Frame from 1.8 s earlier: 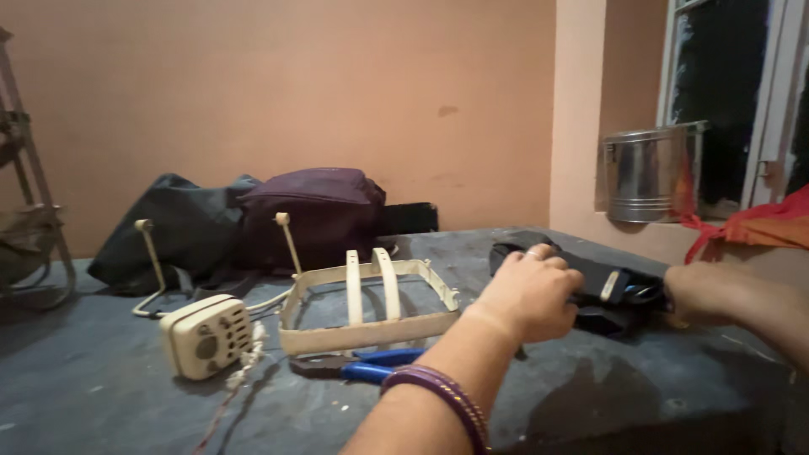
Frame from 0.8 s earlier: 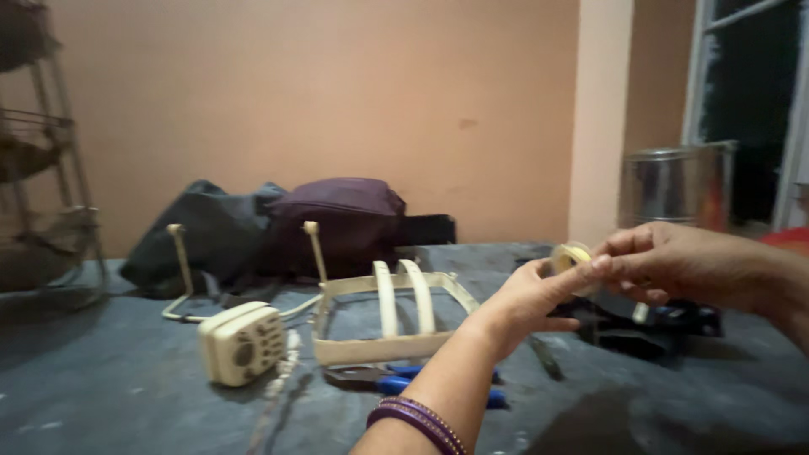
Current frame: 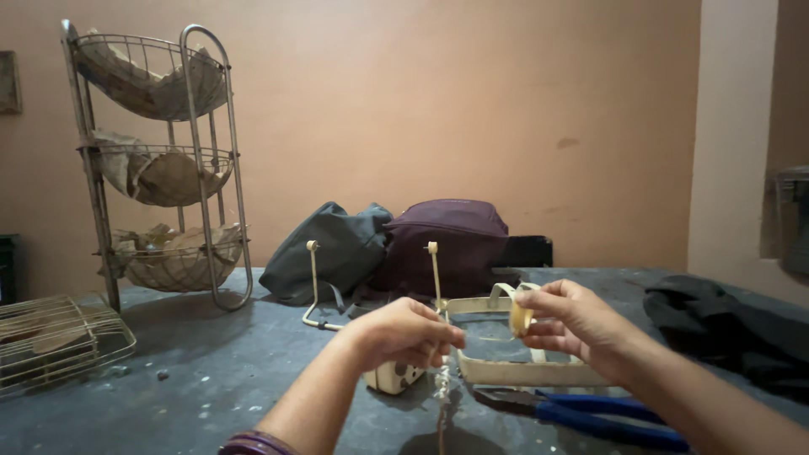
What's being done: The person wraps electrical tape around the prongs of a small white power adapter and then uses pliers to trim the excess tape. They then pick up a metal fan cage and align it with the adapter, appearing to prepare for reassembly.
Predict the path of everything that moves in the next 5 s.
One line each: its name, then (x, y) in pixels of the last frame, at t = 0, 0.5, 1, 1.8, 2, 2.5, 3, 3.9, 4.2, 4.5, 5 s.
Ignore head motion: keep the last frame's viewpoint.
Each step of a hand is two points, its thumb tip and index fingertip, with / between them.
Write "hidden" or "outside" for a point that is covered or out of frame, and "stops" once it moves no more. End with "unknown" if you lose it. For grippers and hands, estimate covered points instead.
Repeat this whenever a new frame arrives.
small cream vented motor housing (adapter) with cord: (394, 377) (394, 377) (394, 377) (394, 377) (394, 377) (394, 377) (397, 347) (396, 350) stops
roll of yellow tape: (521, 313) (495, 419) (462, 385) stops
left hand: (461, 337)/(449, 346) (419, 355)/(407, 360) (427, 322)/(414, 325) (373, 315)/(370, 317) (371, 320)/(372, 320) (360, 323)/(370, 326) (402, 360)/(374, 335) (370, 326)/(355, 344) (355, 323)/(355, 340) (358, 353)/(361, 346) (362, 364)/(357, 357)
right hand: (522, 295)/(529, 302) (476, 396)/(498, 407) (423, 340)/(416, 331) (411, 318)/(416, 323) (415, 326)/(423, 329) (417, 322)/(427, 326) (422, 341)/(427, 345) (419, 335)/(423, 341) (420, 359)/(401, 306) (416, 373)/(385, 315) (426, 363)/(397, 317)

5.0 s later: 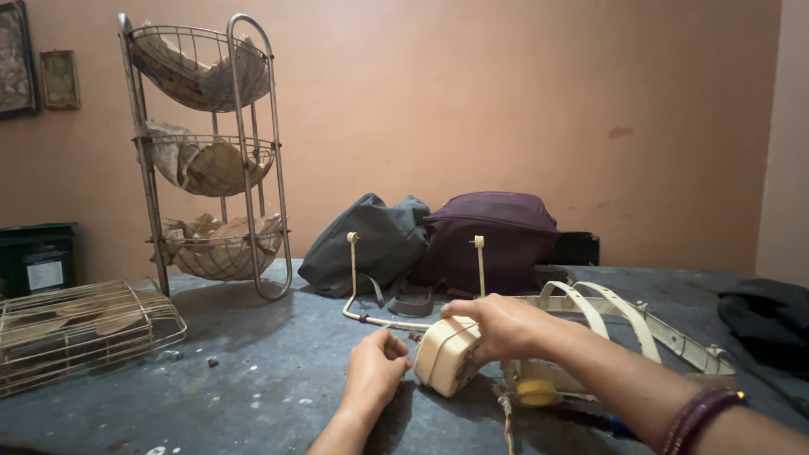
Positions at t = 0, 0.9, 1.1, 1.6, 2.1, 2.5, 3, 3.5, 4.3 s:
small cream vented motor housing (adapter) with cord: (447, 355) (446, 342) (446, 342) (446, 342) (445, 342) (445, 343) (444, 343) (431, 341) (411, 302)
roll of yellow tape: (535, 391) (535, 391) (535, 391) (535, 391) (535, 391) (535, 391) (535, 391) (516, 388) (465, 384)
left hand: (407, 361)/(402, 354) (425, 374)/(420, 348) (438, 389)/(420, 353) (437, 400)/(407, 342) (441, 381)/(417, 337) (442, 382)/(420, 347) (459, 367)/(413, 345) (441, 350)/(414, 343) (408, 290)/(413, 332)
right hand: (479, 364)/(446, 315) (473, 352)/(461, 308) (471, 352)/(461, 308) (467, 359)/(461, 309) (470, 354)/(459, 308) (473, 356)/(460, 306) (472, 356)/(458, 308) (458, 323)/(460, 308) (443, 315)/(439, 317)

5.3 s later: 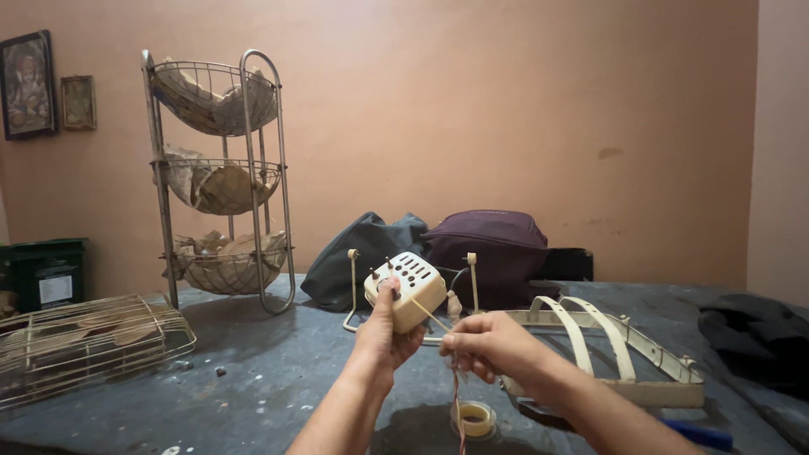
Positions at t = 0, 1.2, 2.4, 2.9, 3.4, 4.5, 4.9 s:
small cream vented motor housing (adapter) with cord: (406, 291) (369, 290) (377, 332) (379, 365) (380, 356) (361, 335) (358, 327)
roll of yellow tape: (473, 420) (371, 391) (390, 396) (380, 343) (372, 305) (326, 240) (325, 268)
left hand: (391, 280)/(409, 301) (360, 282)/(371, 309) (359, 321)/(365, 365) (361, 348)/(368, 399) (356, 338)/(370, 393) (341, 319)/(357, 362) (338, 307)/(352, 342)
right hand: (451, 342)/(446, 353) (389, 395)/(364, 348) (397, 261)/(398, 268) (383, 355)/(379, 353) (383, 313)/(382, 318) (340, 246)/(323, 241) (337, 262)/(320, 261)

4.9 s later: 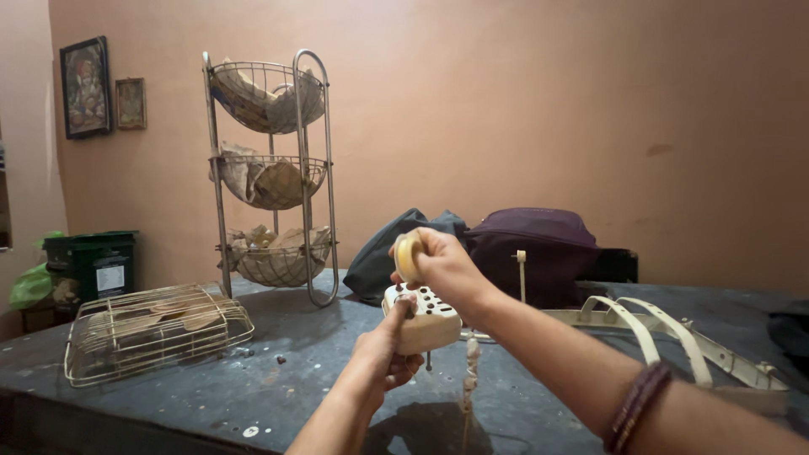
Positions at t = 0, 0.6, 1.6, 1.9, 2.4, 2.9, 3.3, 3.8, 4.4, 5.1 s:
small cream vented motor housing (adapter) with cord: (423, 318) (419, 303) (427, 324) (425, 321) (428, 330) (431, 333) (428, 336) (430, 346) (423, 335) (415, 322)
roll of yellow tape: (407, 258) (444, 332) (428, 404) (423, 399) (432, 408) (432, 408) (428, 406) (420, 338) (411, 269) (418, 252)
left hand: (406, 298)/(415, 334) (408, 288)/(420, 326) (416, 305)/(420, 346) (410, 301)/(419, 342) (413, 312)/(423, 354) (412, 315)/(427, 356) (408, 317)/(423, 361) (411, 325)/(424, 372) (404, 317)/(417, 361) (394, 308)/(411, 346)
right hand: (409, 254)/(393, 252) (448, 325)/(429, 309) (447, 394)/(449, 392) (435, 384)/(442, 382) (469, 259)/(471, 262) (442, 396)/(445, 386) (439, 388)/(421, 378) (431, 318)/(426, 321) (415, 270)/(419, 250) (419, 248)/(423, 237)

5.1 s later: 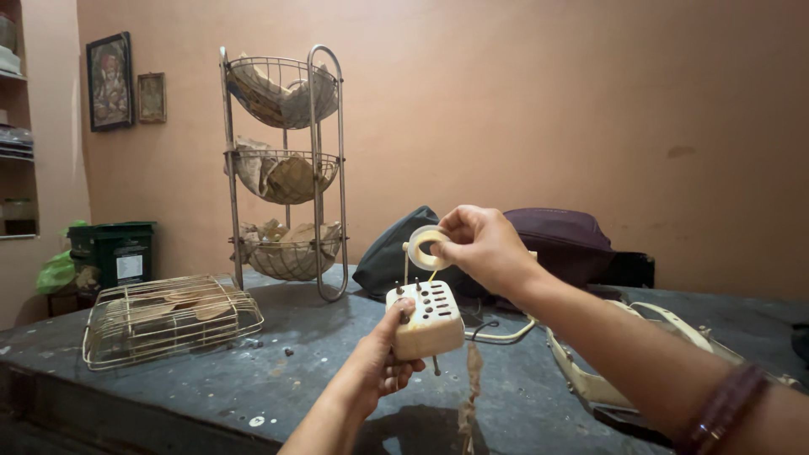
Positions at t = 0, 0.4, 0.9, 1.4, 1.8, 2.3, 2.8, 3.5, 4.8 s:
small cream vented motor housing (adapter) with cord: (425, 318) (414, 308) (424, 330) (431, 325) (434, 324) (442, 334) (443, 332) (449, 335) (431, 322)
roll of yellow tape: (430, 248) (420, 333) hidden hidden hidden hidden (481, 399) (478, 380) (457, 282)
left hand: (404, 303)/(420, 342) (402, 301)/(418, 344) (408, 309)/(416, 352) (413, 306)/(424, 348) (419, 303)/(429, 344) (424, 316)/(436, 358) (423, 313)/(437, 357) (428, 314)/(443, 360) (414, 301)/(424, 341)
right hand: (431, 244)/(435, 233) (441, 339)/(438, 322) (455, 430)/(455, 404) (458, 411)/(456, 397) (460, 400)/(463, 392) (469, 415)/(469, 402) (518, 363)/(505, 350) (481, 362)/(468, 361) (455, 270)/(450, 267)

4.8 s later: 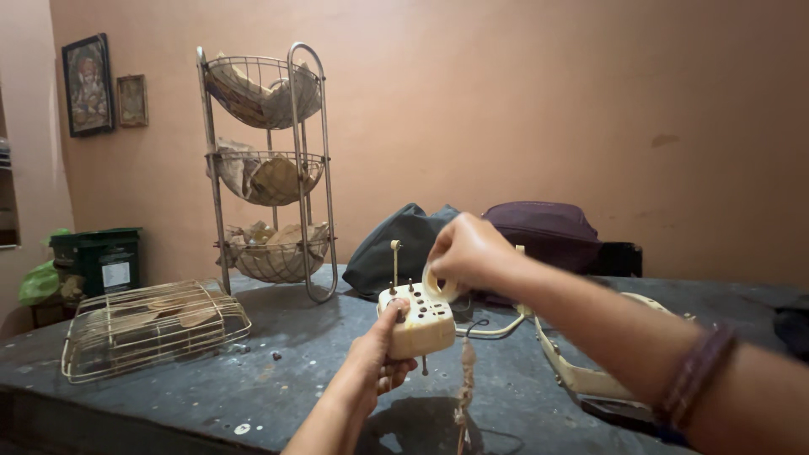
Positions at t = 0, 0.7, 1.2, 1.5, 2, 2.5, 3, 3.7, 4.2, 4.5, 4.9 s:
small cream vented motor housing (adapter) with cord: (417, 321) (417, 320) (427, 331) (430, 337) (436, 337) (436, 339) (437, 334) (432, 328) (438, 328) (443, 337) (443, 357)
roll of yellow tape: (441, 281) hidden hidden hidden (456, 398) (458, 400) (451, 393) (442, 382) (453, 348) (458, 331) (466, 305)
left hand: (398, 301)/(411, 340) (400, 301)/(413, 338) (413, 314)/(420, 349) (417, 321)/(425, 359) (421, 320)/(431, 361) (418, 321)/(431, 363) (416, 316)/(432, 357) (407, 313)/(427, 355) (413, 313)/(436, 353) (418, 321)/(438, 365) (422, 339)/(431, 379)
right hand: (439, 268)/(434, 266) (440, 366)/(442, 356) (439, 397)/(443, 384) (461, 396)/(463, 390) (521, 379)/(500, 364) (475, 420)/(459, 387) (475, 376)/(460, 356) (452, 381)/(434, 371) (463, 383)/(450, 379) (477, 378)/(464, 372) (468, 314)/(468, 307)

